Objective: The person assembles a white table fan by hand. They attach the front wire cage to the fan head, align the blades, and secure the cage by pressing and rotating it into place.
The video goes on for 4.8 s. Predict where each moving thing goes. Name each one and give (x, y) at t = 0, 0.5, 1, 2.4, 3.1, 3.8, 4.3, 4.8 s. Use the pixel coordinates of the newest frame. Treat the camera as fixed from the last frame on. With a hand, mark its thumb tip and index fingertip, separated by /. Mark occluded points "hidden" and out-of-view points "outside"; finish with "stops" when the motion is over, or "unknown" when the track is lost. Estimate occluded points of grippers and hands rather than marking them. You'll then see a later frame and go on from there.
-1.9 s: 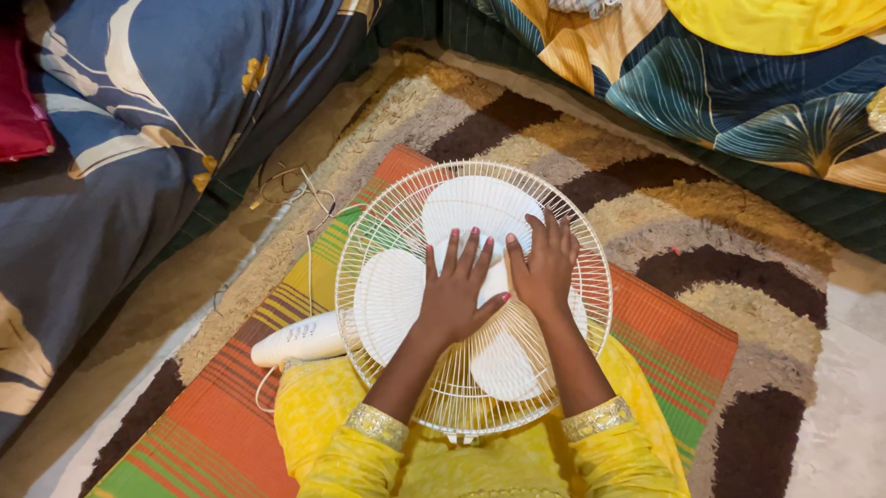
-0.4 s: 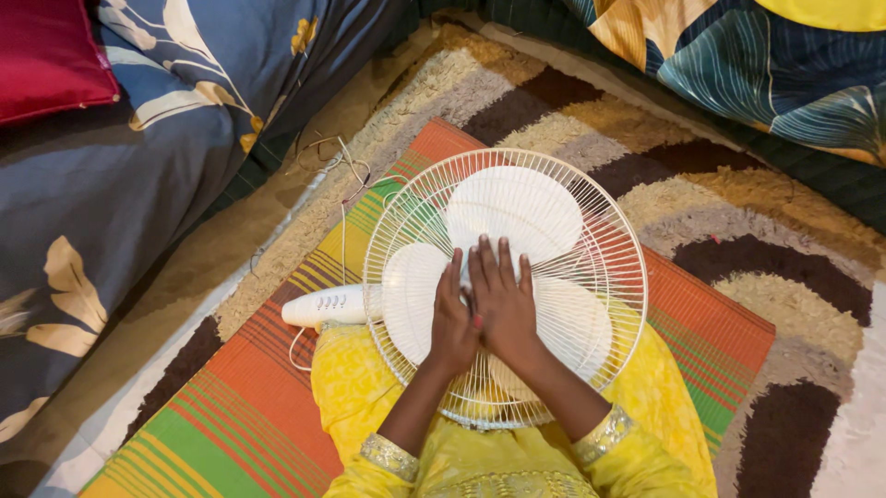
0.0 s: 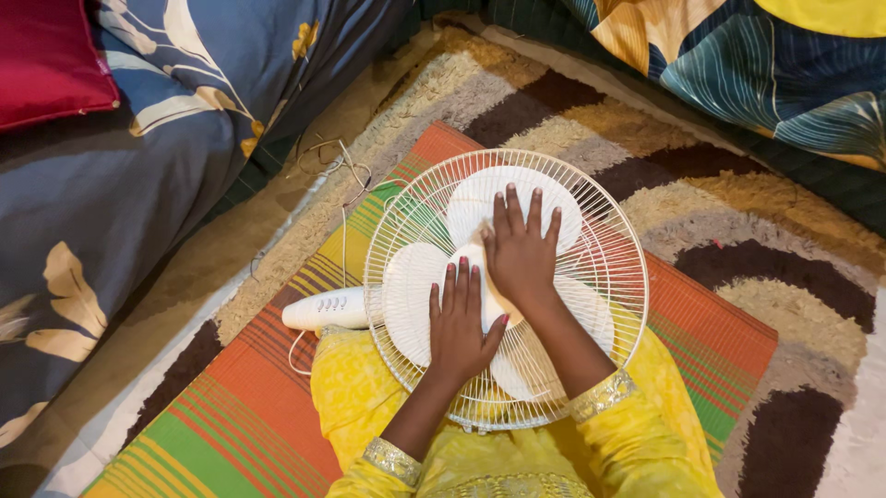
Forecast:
small white wipe: hidden (513, 165) (533, 152) hidden hidden hidden hidden hidden
left hand: (504, 316)/(470, 268) (506, 314)/(475, 265) (500, 317)/(472, 267) (477, 256)/(461, 212) (475, 256)/(461, 214) (478, 258)/(465, 215) (478, 260)/(465, 216) (471, 257)/(459, 215)
right hand: (488, 232)/(501, 196) (518, 175)/(529, 147) (540, 147)/(543, 152) (496, 254)/(513, 209) (531, 194)/(559, 156) (519, 270)/(513, 250) (519, 281)/(518, 243) (545, 213)/(571, 178)

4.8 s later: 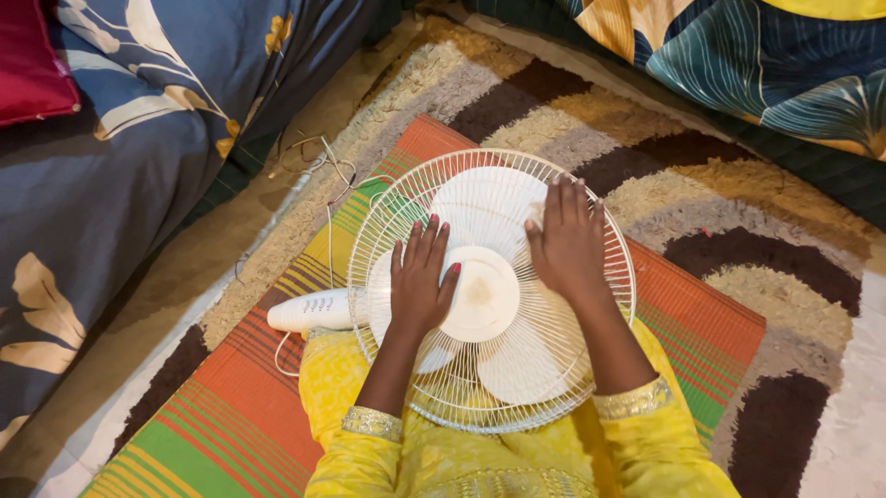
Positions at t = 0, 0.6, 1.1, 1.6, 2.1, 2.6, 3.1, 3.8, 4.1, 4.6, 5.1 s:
white front wire fan cage: (482, 293) (476, 294) (472, 283) (472, 292) (480, 276) (483, 271) (473, 268) (478, 275) (479, 276) (500, 278) (511, 286)
white table fan body with blades: (483, 292) (481, 288) (477, 283) (472, 303) (480, 293) (475, 297) (457, 290) (469, 297) (468, 298) (454, 287) (461, 287)
left hand: (456, 267)/(443, 225) (485, 377)/(476, 305) (489, 389)/(491, 317) (483, 399)/(488, 320) unknown
right hand: (531, 220)/(557, 183) (575, 180)/(571, 171) (546, 200)/(551, 170) (493, 272)/(509, 231) (510, 246)/(537, 210) (541, 214)/(570, 188) (554, 210)/(561, 189) (521, 283)/(526, 248) (512, 299)/(539, 260) (551, 264)/(582, 231) (660, 279)/(659, 265)

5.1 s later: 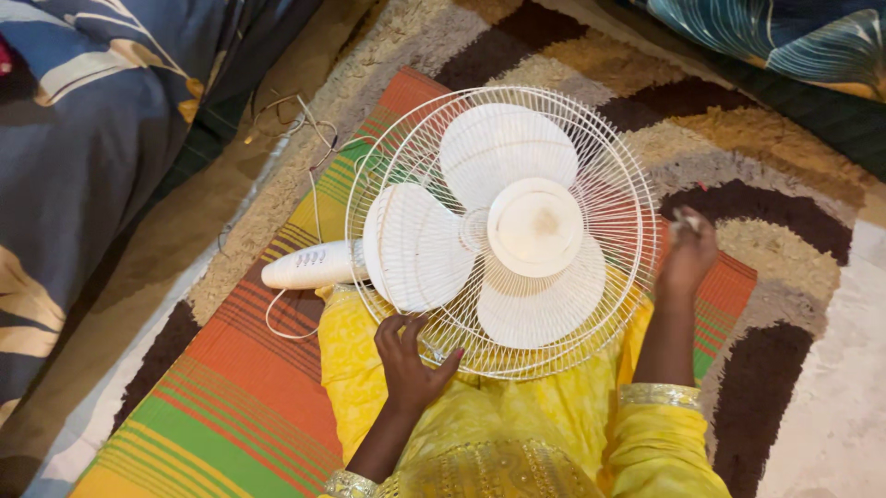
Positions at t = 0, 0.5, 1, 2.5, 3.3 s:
white front wire fan cage: (533, 228) (526, 227) (496, 222) (668, 159) (694, 191)
white table fan body with blades: (480, 231) (483, 235) (486, 240) (472, 263) (485, 242)
left hand: (459, 349)/(422, 317) (445, 340)/(409, 313) (419, 327)/(384, 311) (470, 279)/(435, 240) (339, 235)/(354, 233)
right hand: (682, 222)/(681, 208) (665, 236)/(650, 226) (645, 230)/(642, 212) (838, 272)/(815, 248) (624, 254)/(633, 233)

